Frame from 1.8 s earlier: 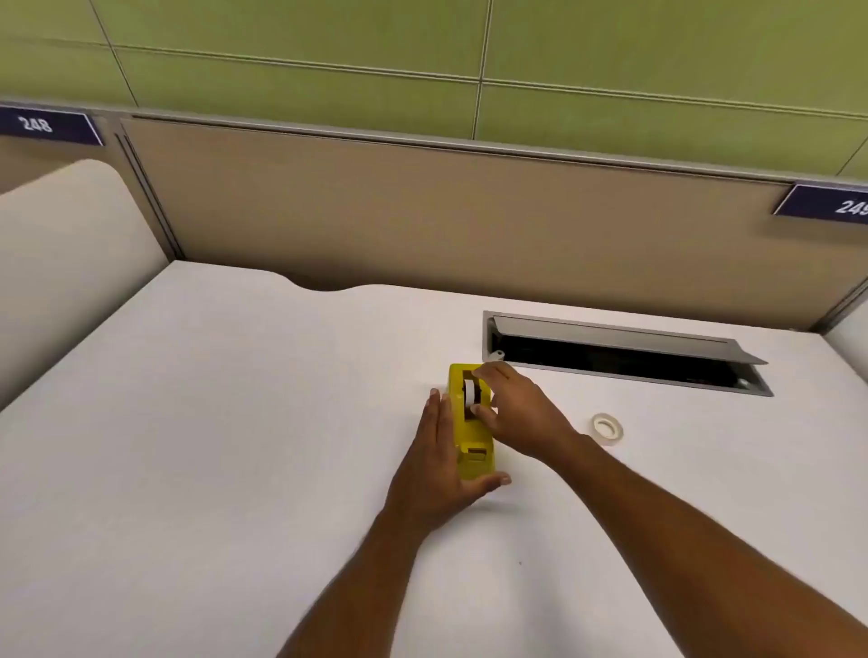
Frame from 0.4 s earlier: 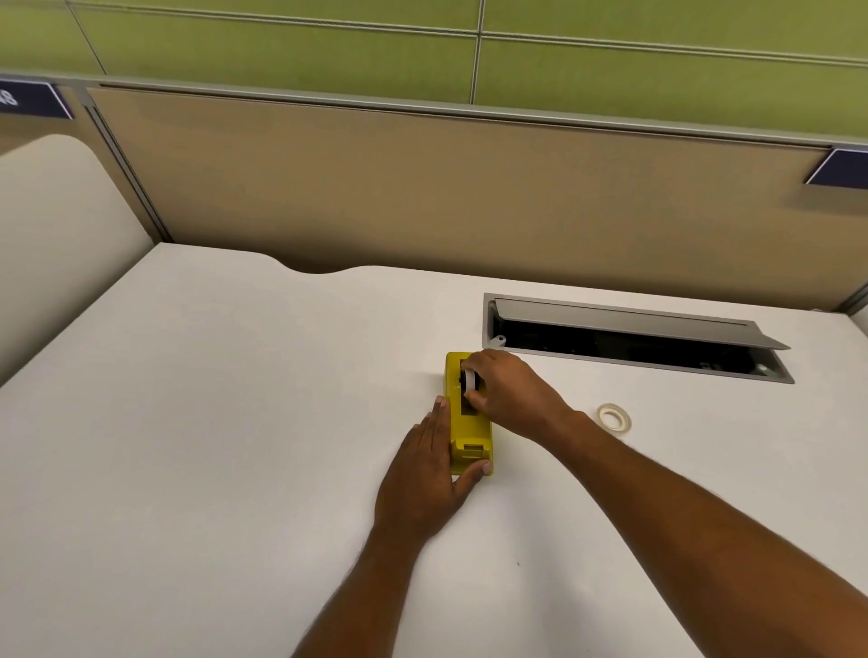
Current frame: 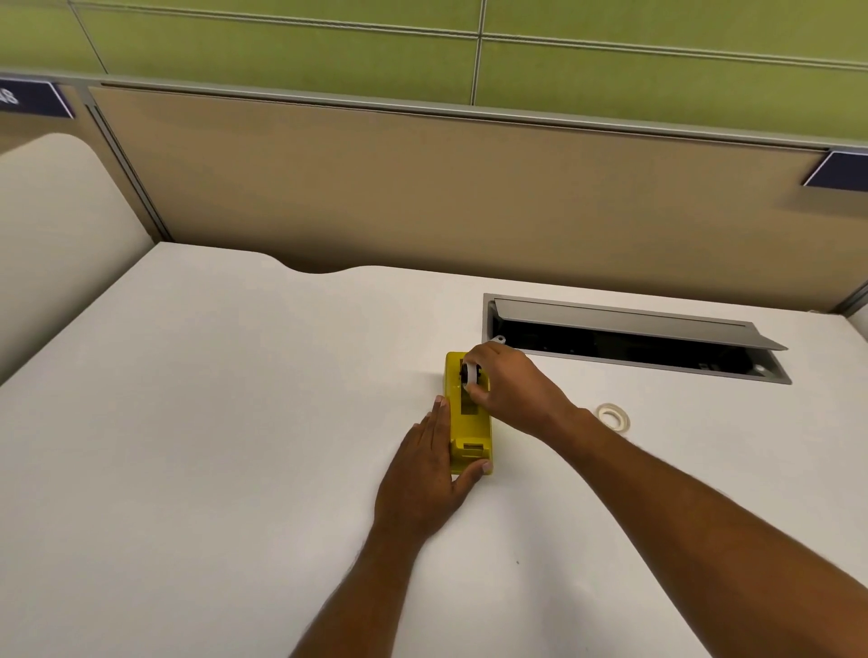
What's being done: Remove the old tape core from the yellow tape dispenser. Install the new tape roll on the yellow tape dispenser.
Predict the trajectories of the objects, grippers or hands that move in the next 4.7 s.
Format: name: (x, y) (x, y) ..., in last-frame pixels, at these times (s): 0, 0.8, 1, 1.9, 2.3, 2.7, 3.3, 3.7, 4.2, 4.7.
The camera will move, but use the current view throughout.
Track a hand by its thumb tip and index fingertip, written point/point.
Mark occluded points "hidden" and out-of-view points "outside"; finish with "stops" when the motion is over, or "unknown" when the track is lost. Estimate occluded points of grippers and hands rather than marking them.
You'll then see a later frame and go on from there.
empty white tape core: (472, 373) (525, 339) (552, 302) (625, 237) (636, 208) (691, 358) (680, 402) (675, 425) stops
black dispenser spindle: (465, 373) (542, 341) (571, 302) hidden hidden (589, 296) (566, 336) (557, 344) (556, 340) (527, 320)
roll of clear tape: (612, 418) (612, 418) (612, 418) (612, 418) (612, 418) (612, 418) (612, 418) (607, 423) (567, 340) (536, 323)
left hand: (487, 459)/(446, 397) (523, 338)/(539, 330) (541, 301)/(587, 304) (608, 232)/(615, 228) (642, 203)/(623, 212) (574, 292)/(573, 292) (554, 333)/(552, 334) (544, 342)/(544, 344) (544, 334)/(544, 334) (525, 317)/(524, 314)
right hand: (463, 383)/(466, 358) (528, 349)/(520, 315) (573, 313)/(563, 276) (660, 226)/(643, 207) (666, 197)/(644, 197) (693, 361)/(698, 344) (669, 423)/(679, 396) (621, 432)/(596, 409) (573, 325)/(556, 335) (540, 302)/(527, 312)

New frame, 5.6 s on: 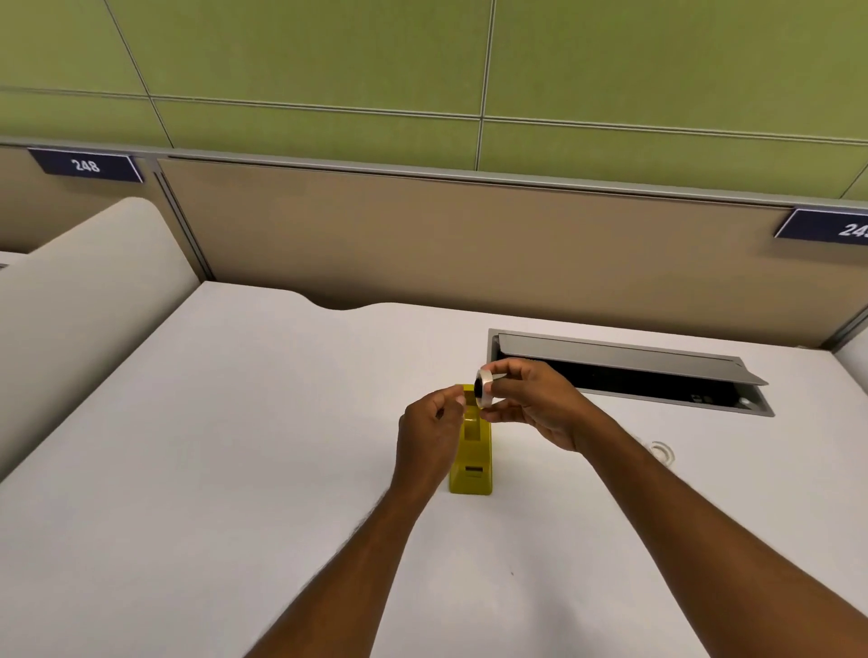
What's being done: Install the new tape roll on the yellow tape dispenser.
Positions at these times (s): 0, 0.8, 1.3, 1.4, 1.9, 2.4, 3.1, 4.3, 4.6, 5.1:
black dispenser spindle: (479, 388) (462, 390) (465, 395) (466, 396) (467, 402) (469, 404) (467, 412) stops
roll of clear tape: (484, 388) (465, 390) (467, 393) (469, 395) (471, 402) (471, 403) (470, 410) (468, 417) stops
left hand: (457, 394)/(459, 385) (454, 389)/(457, 380) (460, 396)/(462, 382) (461, 400)/(459, 381) (463, 404)/(463, 387) (464, 404)/(463, 389) (462, 412)/(461, 397) (496, 478)/(454, 407) (488, 460)/(461, 404) (466, 422)/(458, 402)
right hand: (481, 393)/(475, 379) (472, 387)/(458, 386) (470, 391)/(465, 383) (473, 393)/(467, 386) (476, 401)/(474, 394) (472, 405)/(475, 398) (474, 413)/(475, 405) (467, 421)/(471, 399) (471, 417)/(470, 401) (472, 412)/(470, 409)

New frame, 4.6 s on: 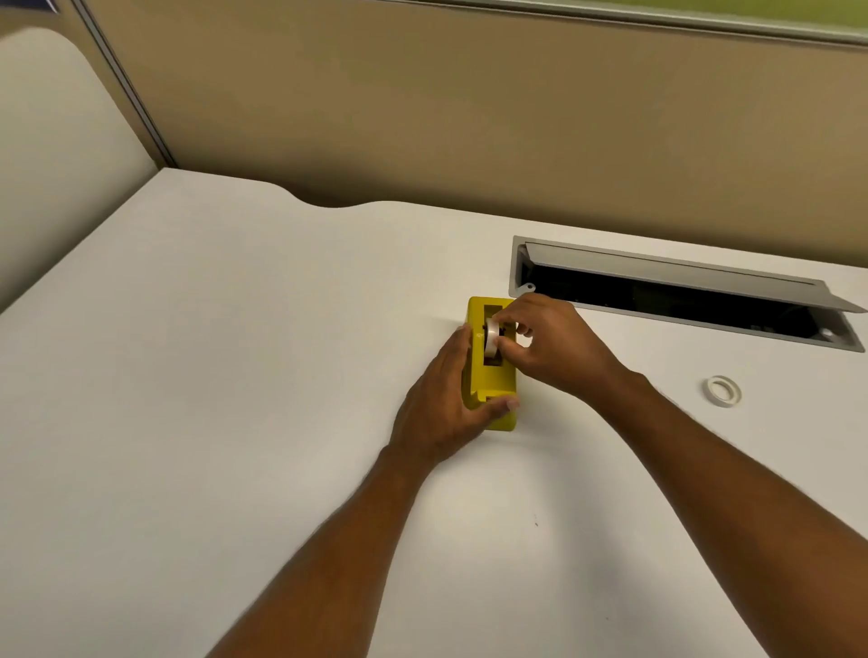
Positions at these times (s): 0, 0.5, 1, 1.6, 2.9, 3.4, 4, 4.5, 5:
left hand: (517, 390)/(483, 320) (487, 343)/(477, 319) stops
right hand: (494, 337)/(492, 318) (496, 331)/(492, 327) (491, 327)/(491, 329) (490, 324)/(488, 326) (489, 317)/(489, 320) (492, 318)/(491, 318) (488, 319)/(489, 320) (491, 314)/(489, 318) (488, 311)/(490, 314)

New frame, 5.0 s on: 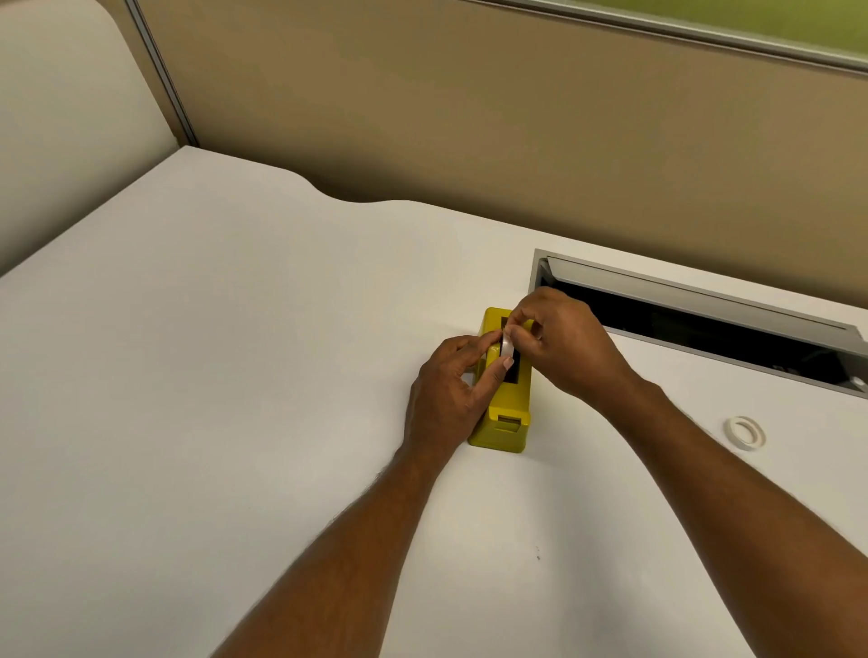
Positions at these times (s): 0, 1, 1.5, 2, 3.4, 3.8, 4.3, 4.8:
left hand: (504, 355)/(494, 329) (509, 341)/(503, 316) (509, 342)/(504, 318) (508, 341)/(502, 314) (519, 352)/(506, 318) (515, 348)/(505, 318) (519, 351)/(506, 316) (492, 342)/(500, 317)
right hand: (506, 323)/(507, 327) (513, 316)/(512, 315) (522, 305)/(519, 306) (520, 302)/(520, 304) (533, 295)/(531, 294) (530, 289)/(528, 292) (539, 302)/(537, 300) (523, 373)/(524, 368)

